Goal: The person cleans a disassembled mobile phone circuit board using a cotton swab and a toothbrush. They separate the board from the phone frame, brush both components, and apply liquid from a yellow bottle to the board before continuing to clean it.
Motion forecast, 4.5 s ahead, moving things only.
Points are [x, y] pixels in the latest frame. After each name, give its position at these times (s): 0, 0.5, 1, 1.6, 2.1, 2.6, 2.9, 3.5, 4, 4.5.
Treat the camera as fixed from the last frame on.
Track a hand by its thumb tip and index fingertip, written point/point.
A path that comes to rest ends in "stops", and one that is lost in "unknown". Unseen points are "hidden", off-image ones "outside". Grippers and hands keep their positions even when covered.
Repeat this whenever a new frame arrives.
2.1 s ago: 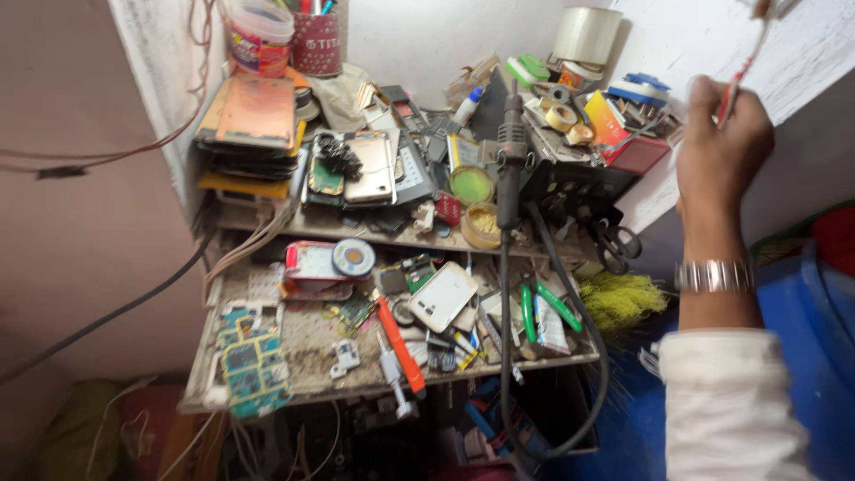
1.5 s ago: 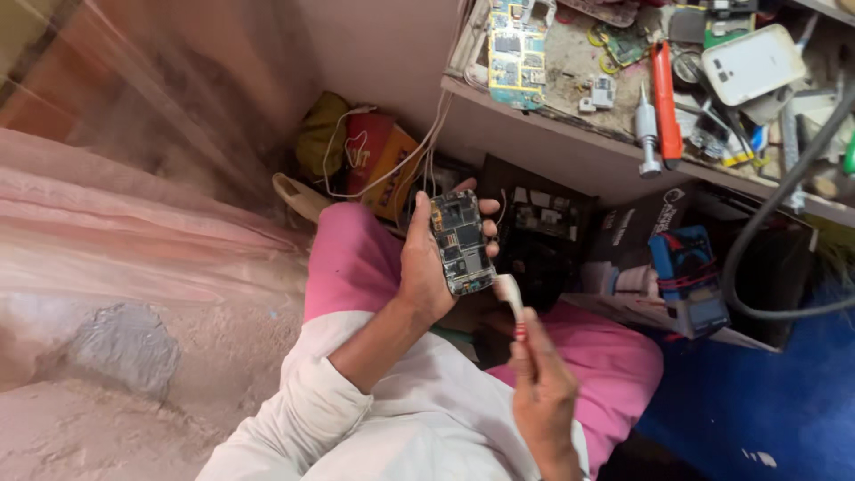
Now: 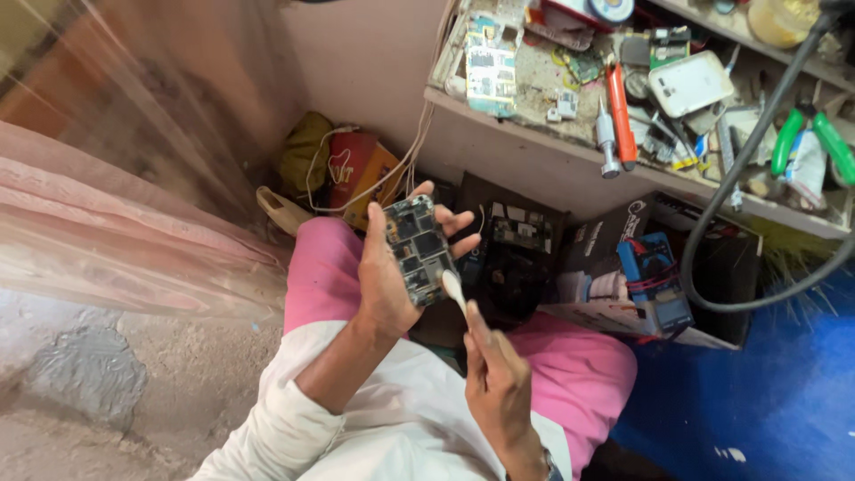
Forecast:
red and white toothbrush: [466, 313] [476, 291] [485, 286] [493, 269] [495, 308] [523, 316] [505, 308] [500, 310] [493, 317] [482, 292]
phone frame with exposed circuit board: [421, 251] [433, 270] [444, 288] [461, 303] [453, 306] [445, 316] [446, 321] [446, 321] [441, 305] [445, 305]
left hand: [371, 206]/[430, 185] [394, 223]/[454, 208] [406, 242]/[463, 230] [432, 258]/[480, 263] [450, 266]/[474, 254] [460, 275]/[474, 275] [456, 271]/[476, 286] [460, 273]/[479, 250] [448, 260]/[466, 241] [450, 261]/[471, 261]
right hand: [475, 335]/[480, 302] [481, 314]/[485, 280] [485, 313]/[491, 279] [494, 313]/[503, 279] [496, 335]/[504, 305] [527, 335]/[533, 318] [514, 327]/[515, 302] [504, 335]/[509, 309] [491, 335]/[500, 309] [482, 324]/[492, 300]

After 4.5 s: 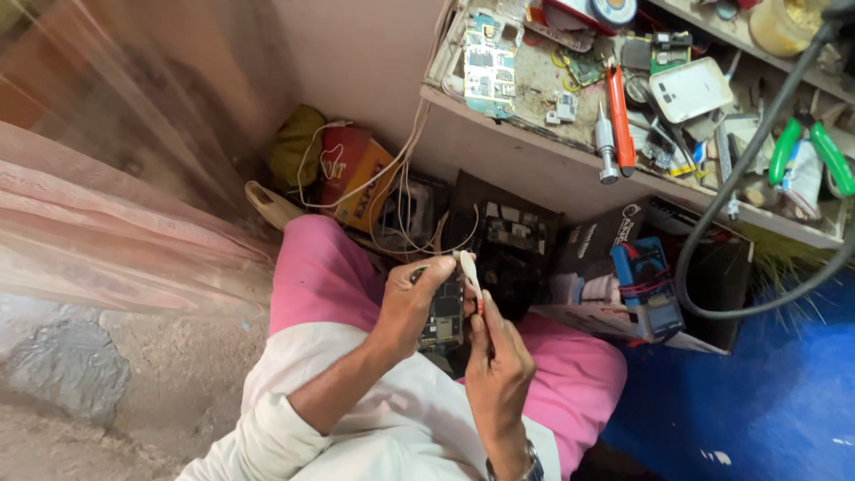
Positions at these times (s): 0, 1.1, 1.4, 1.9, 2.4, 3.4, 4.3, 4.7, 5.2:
red and white toothbrush: [478, 295] [483, 311] [517, 309] [498, 309] [516, 318] [508, 332] [494, 321] [497, 320] [488, 313]
phone frame with exposed circuit board: [441, 309] [432, 311] [431, 317] [434, 324] [438, 339] [435, 344] [431, 332] stops
left hand: [446, 264]/[467, 264] [444, 262]/[462, 281] [442, 264]/[463, 286] [454, 293]/[469, 301] [464, 316]/[478, 321] [465, 329]/[477, 333] [456, 315]/[468, 320] [461, 319]/[474, 320] [456, 311]/[469, 316]
right hand: [478, 328]/[488, 303] [487, 335]/[493, 309] [522, 338]/[525, 313] [511, 335]/[507, 304] [521, 335]/[516, 307] [518, 350]/[507, 318] [504, 344]/[499, 313] [510, 340]/[503, 307] [502, 333]/[498, 304]

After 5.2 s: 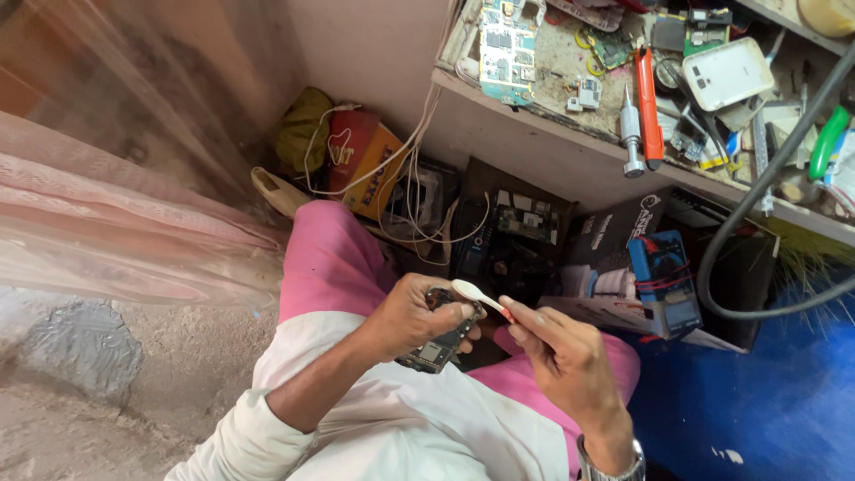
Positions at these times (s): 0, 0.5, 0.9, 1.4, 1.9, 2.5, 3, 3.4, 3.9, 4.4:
red and white toothbrush: [500, 309] [535, 316] [509, 305] [545, 317] [538, 325] [538, 313] [538, 314] [549, 324] [547, 333] [546, 334]
phone frame with exposed circuit board: [441, 331] [437, 334] [457, 338] [469, 344] [464, 346] [472, 355] [470, 356] [465, 355] stops
left hand: [467, 306]/[479, 311] [470, 302]/[475, 309] [460, 273]/[468, 298] [448, 294]/[462, 298] [456, 296]/[456, 302] [452, 293]/[452, 305] [454, 295]/[452, 307] [453, 298]/[454, 308] [452, 306]/[457, 301] [452, 310]/[459, 301]
right hand: [514, 330]/[511, 300] [522, 340]/[520, 316] [484, 329]/[482, 328] [499, 330]/[498, 340] [491, 337]/[491, 348] [498, 332]/[488, 337] [497, 334]/[488, 339] [495, 341]/[503, 357] [493, 343]/[498, 359] [492, 344]/[497, 361]

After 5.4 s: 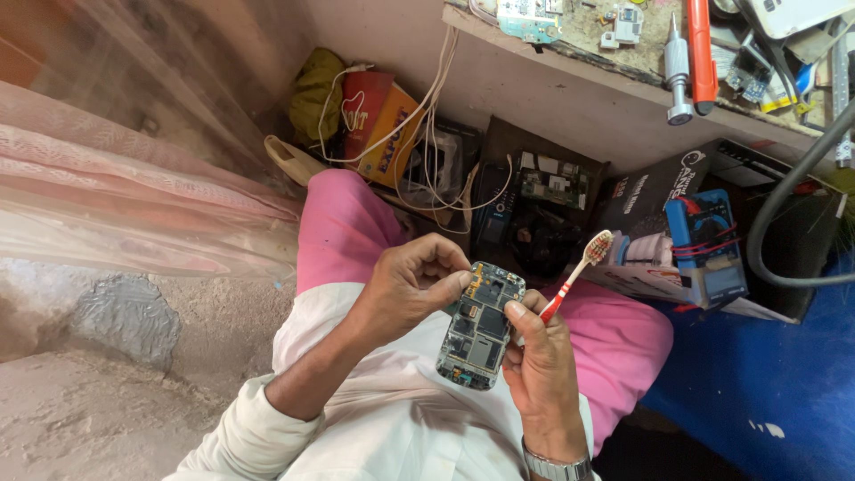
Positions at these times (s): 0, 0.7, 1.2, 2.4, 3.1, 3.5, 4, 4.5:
red and white toothbrush: [568, 283] [557, 281] [538, 290] [545, 312] [532, 300] [543, 308] [560, 300] [549, 307]
phone frame with exposed circuit board: [481, 326] [484, 327] [461, 307] [449, 299] [448, 304] [445, 313] [438, 322] [435, 316]
left hand: [466, 277]/[467, 271] [463, 273]/[459, 260] [479, 281]/[481, 275] [463, 271]/[468, 266] [469, 276]/[473, 274] [471, 290]/[472, 291] [470, 303]/[473, 302] [464, 296]/[469, 296]
right hand: [514, 305]/[518, 319] [514, 303]/[507, 313] [506, 310]/[497, 307] [538, 326]/[548, 289] [536, 306]/[540, 275] [550, 308]/[544, 273] [565, 296]/[553, 266] [561, 297]/[550, 268]

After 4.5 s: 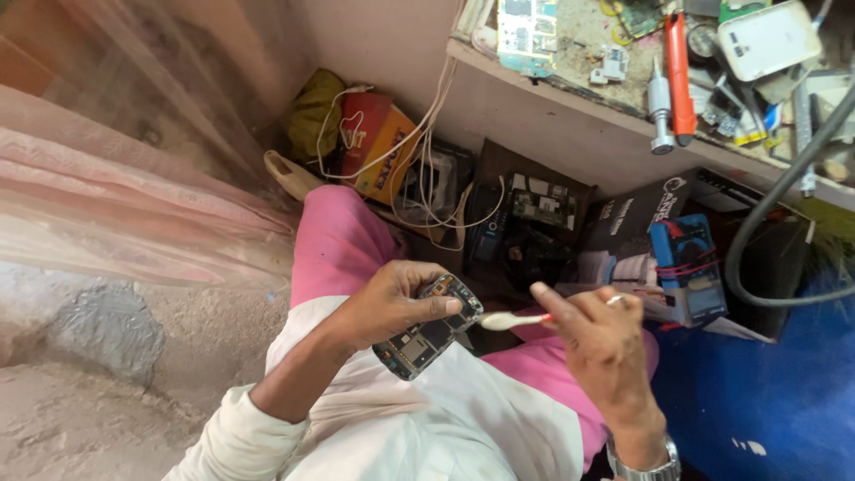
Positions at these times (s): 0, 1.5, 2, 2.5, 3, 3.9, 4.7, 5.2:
red and white toothbrush: [537, 319] [511, 322] [523, 315] [519, 320] [523, 313] [531, 300] [492, 317] [478, 346]
phone frame with exposed circuit board: [427, 327] [424, 328] [421, 333] [421, 335] [426, 329] [430, 318] [426, 300] [417, 273]
left hand: [456, 307]/[460, 308] [456, 304]/[461, 305] [455, 314]/[460, 314] [451, 313]/[461, 312] [450, 300]/[462, 301] [458, 298]/[461, 296] [443, 268]/[448, 266] [415, 230]/[428, 218]
right hand: [548, 310]/[538, 281] [517, 322]/[515, 287] [527, 319]/[520, 284] [520, 325]/[517, 288] [512, 321]/[512, 286] [532, 311]/[532, 278] [491, 332]/[491, 298] [477, 351]/[477, 319]

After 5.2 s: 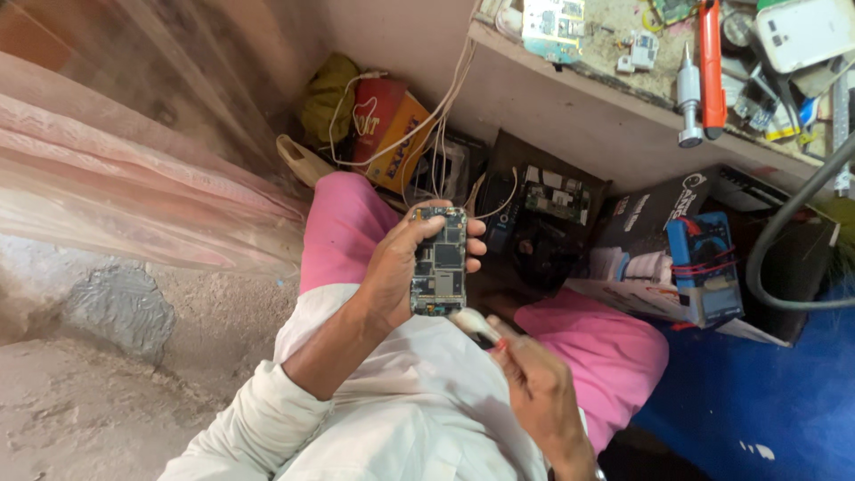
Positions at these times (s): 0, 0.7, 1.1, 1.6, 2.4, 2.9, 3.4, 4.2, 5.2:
red and white toothbrush: [494, 339] [460, 310] [460, 319] [450, 305] [460, 303] [449, 303] [488, 321] [490, 263] [440, 304]
phone frame with exposed circuit board: [438, 262] [431, 238] [425, 233] [425, 234] [425, 233] [416, 226] [408, 215] [426, 232] [414, 235]
left hand: [438, 219]/[452, 207] [392, 186]/[434, 170] [384, 187]/[422, 161] [382, 190]/[418, 158] [382, 191]/[413, 157] [371, 187]/[402, 152] [344, 163]/[388, 128] [369, 177]/[415, 149] [366, 184]/[403, 149]
right hand: [494, 344]/[495, 312] [466, 329]/[469, 297] [466, 329]/[468, 296] [461, 319]/[467, 286] [464, 321]/[469, 288] [458, 322]/[464, 291] [483, 338]/[487, 308] [490, 289]/[496, 261] [448, 318]/[451, 284]

